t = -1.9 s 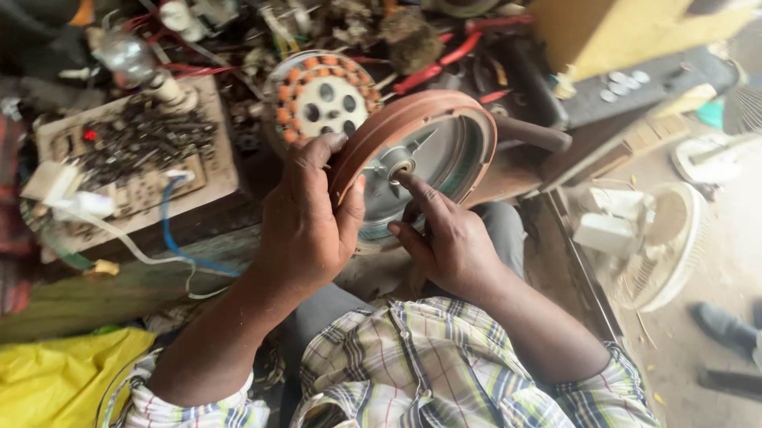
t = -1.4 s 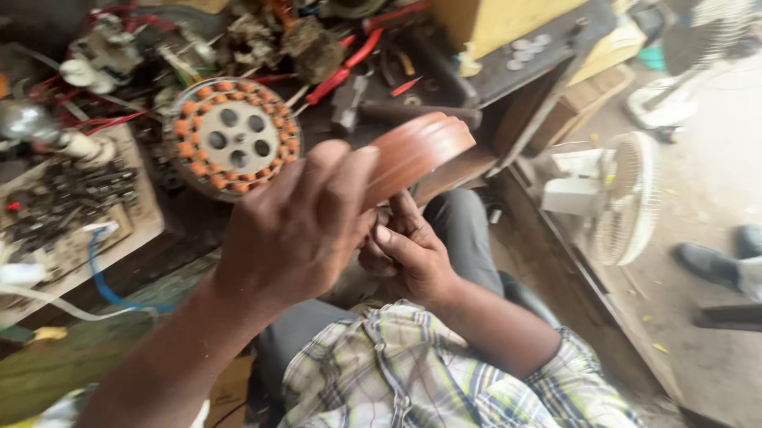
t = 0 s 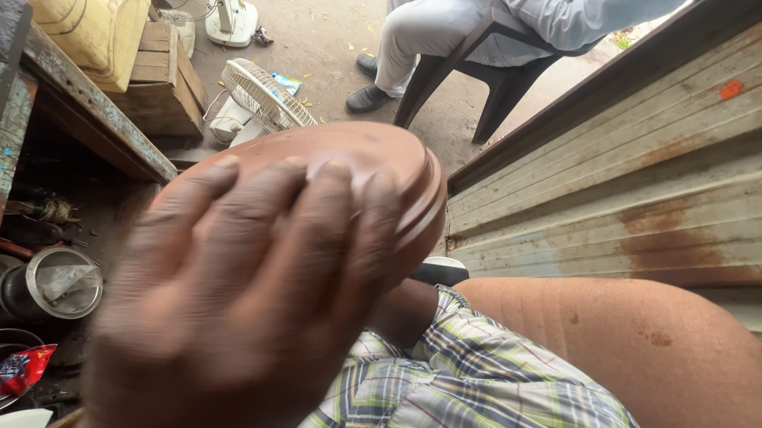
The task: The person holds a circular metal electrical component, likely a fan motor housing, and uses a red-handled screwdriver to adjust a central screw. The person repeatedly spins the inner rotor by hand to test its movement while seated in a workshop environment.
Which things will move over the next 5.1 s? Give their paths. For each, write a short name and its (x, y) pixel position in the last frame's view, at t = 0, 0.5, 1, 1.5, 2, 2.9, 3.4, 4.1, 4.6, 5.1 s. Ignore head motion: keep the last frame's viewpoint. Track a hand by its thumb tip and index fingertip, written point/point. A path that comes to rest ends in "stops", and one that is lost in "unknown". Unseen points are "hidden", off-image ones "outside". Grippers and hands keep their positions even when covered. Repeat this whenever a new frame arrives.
round brown metal fan motor housing: (333, 196) (339, 164) (272, 163) (50, 230) outside (90, 362) (101, 342) (168, 318) (196, 297) (201, 289)
left hand: (365, 259)/(375, 178) (122, 238)/(16, 171) (252, 331)/(61, 284) outside outside (79, 409)/(68, 402) (99, 388)/(108, 376) (151, 354)/(157, 341) (176, 330)/(175, 318) (180, 324)/(173, 310)
right hand: (317, 236)/(294, 201) (336, 230)/(313, 203) (227, 244)/(182, 192) (138, 356)/(73, 243) outside outside outside outside (88, 212)/(57, 192) outside

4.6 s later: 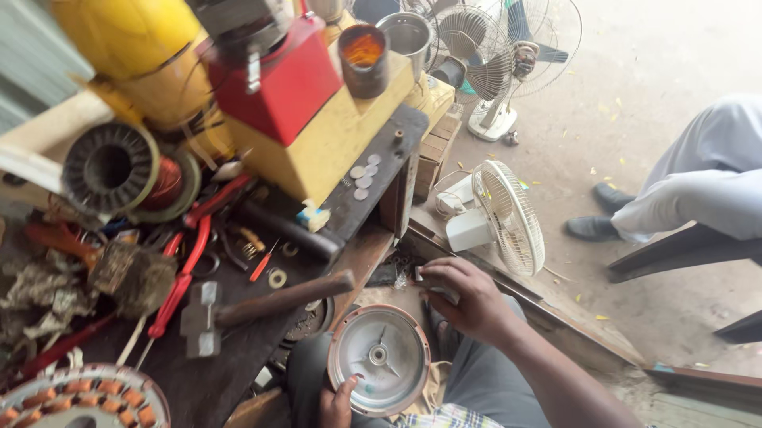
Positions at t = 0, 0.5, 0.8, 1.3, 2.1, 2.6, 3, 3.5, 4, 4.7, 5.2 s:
round brown metal fan motor housing: (379, 359) (387, 355) (380, 349) (389, 344) (440, 330) (505, 347) (521, 355) (522, 362) (522, 365) (524, 368) (524, 372)
small oil bottle with red nozzle: hidden (286, 30) (286, 30) (372, 139) (530, 339) (567, 384) (557, 382) (547, 394) stops
left hand: (351, 379)/(354, 364) (357, 375)/(355, 355) (354, 372)/(349, 344) (353, 372)/(349, 361) (412, 354)/(404, 333) (478, 354)/(471, 343) (494, 361)/(488, 344) (495, 365)/(489, 345) (495, 367)/(490, 351) (497, 370)/(491, 356) (498, 373)/(489, 361)
right hand: (426, 295)/(422, 272) (419, 201)/(417, 174) (361, 97)/(362, 56) (331, 62)/(342, 57) (525, 339)/(555, 305) (561, 401)/(573, 367) (552, 406)/(562, 370) (542, 413)/(555, 382) stops

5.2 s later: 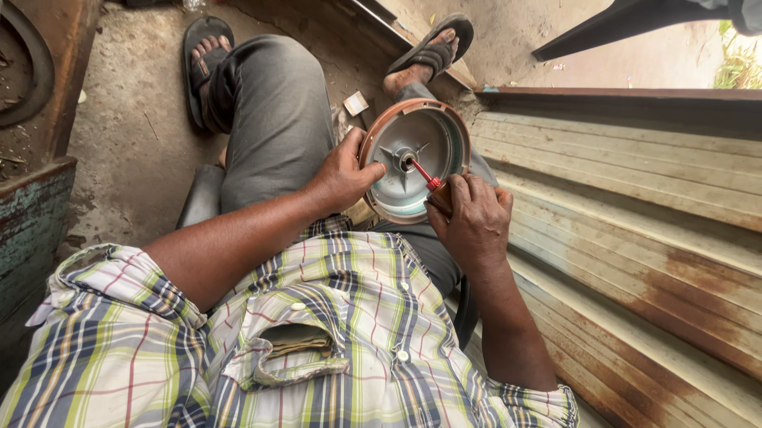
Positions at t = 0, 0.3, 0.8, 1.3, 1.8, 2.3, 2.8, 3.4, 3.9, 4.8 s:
round brown metal fan motor housing: (414, 160) (414, 165) (412, 164) (412, 162) (417, 162) (421, 162) (416, 157) (364, 176) (350, 150) (398, 161)
small oil bottle with red nozzle: (443, 195) (445, 195) (446, 196) (447, 199) (453, 205) (451, 195) outside hidden hidden hidden
left hand: (382, 166)/(371, 151) (383, 169)/(368, 155) (382, 169)/(373, 152) (381, 168)/(374, 146) (387, 168)/(381, 141) (389, 164)/(378, 150) (381, 158)/(371, 135) (348, 164)/(341, 123) (325, 153)/(317, 116) (341, 148)/(341, 128)
right hand: (428, 209)/(451, 176) (430, 210)/(454, 177) (433, 211)/(457, 176) (433, 212)/(458, 179) (440, 220)/(461, 191) (435, 207)/(458, 171) outside unknown

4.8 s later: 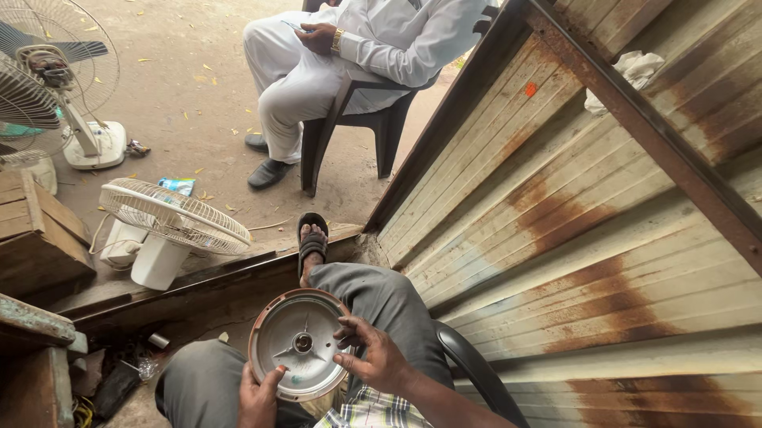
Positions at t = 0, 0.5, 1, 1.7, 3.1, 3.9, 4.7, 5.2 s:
round brown metal fan motor housing: (302, 344) (314, 336) (317, 339) (318, 340) (321, 340) (330, 336) (321, 337) (319, 337)
left hand: (279, 368)/(271, 355) (289, 361)/(285, 352) (294, 362)/(288, 349) (295, 361)/(289, 346) (302, 362)/(294, 345) (313, 357)/(305, 344) (303, 355)/(298, 346) (299, 357)/(295, 349)
right hand: (335, 359)/(340, 321) (367, 355)/(302, 371) (378, 335)/(319, 343) (347, 345)/(333, 337) (342, 364)/(336, 334) (344, 350)/(327, 339) (326, 346)/(322, 340) (321, 346)/(316, 341)

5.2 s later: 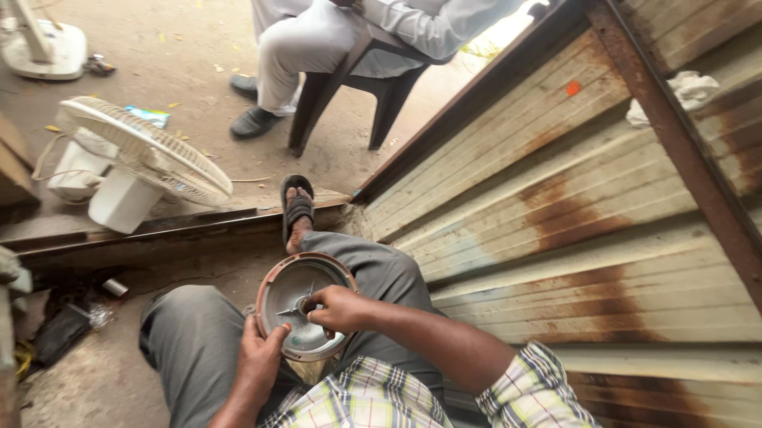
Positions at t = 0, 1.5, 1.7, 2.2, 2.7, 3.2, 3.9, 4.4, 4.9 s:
round brown metal fan motor housing: (307, 306) (308, 304) (300, 301) (301, 293) (294, 290) (302, 294) (319, 317) (296, 281) (287, 279)
left hand: (284, 324)/(277, 316) (283, 323)/(276, 313) (276, 321)/(269, 308) (279, 320)/(269, 306) (276, 319)/(261, 302) (237, 308)/(267, 292) (288, 321)/(294, 307) (276, 309)/(283, 294) (276, 311)/(280, 294)
right hand: (312, 315)/(304, 309) (311, 322)/(309, 304) (326, 289)/(332, 253) (336, 303)/(337, 283) (330, 299)/(336, 271) (344, 285)/(338, 262) (345, 283)/(344, 256) (346, 309)/(345, 270) (317, 328)/(312, 297)

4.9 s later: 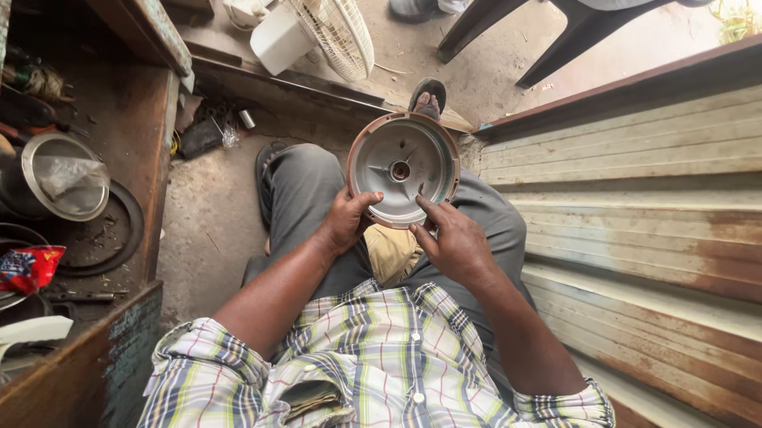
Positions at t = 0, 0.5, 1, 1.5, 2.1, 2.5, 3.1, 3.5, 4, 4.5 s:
round brown metal fan motor housing: (402, 170) (407, 172) (412, 179) (409, 177) (405, 173) (398, 165) (386, 168) (390, 161) (390, 169) (390, 169)
left hand: (378, 194)/(384, 181) (381, 198)/(384, 180) (387, 204)/(388, 183) (385, 204)/(385, 182) (380, 198)/(383, 181) (374, 192)/(375, 177) (364, 200)/(365, 182) (369, 191)/(369, 168) (365, 195)/(365, 178) (368, 189)/(371, 184)
right hand: (413, 230)/(420, 198) (401, 203)/(409, 179) (409, 201)/(410, 175) (396, 211)/(402, 179) (411, 210)/(404, 171) (438, 232)/(438, 199) (499, 168)/(497, 161) (482, 138)/(495, 127) (466, 151)/(487, 127) (467, 235)/(470, 214)

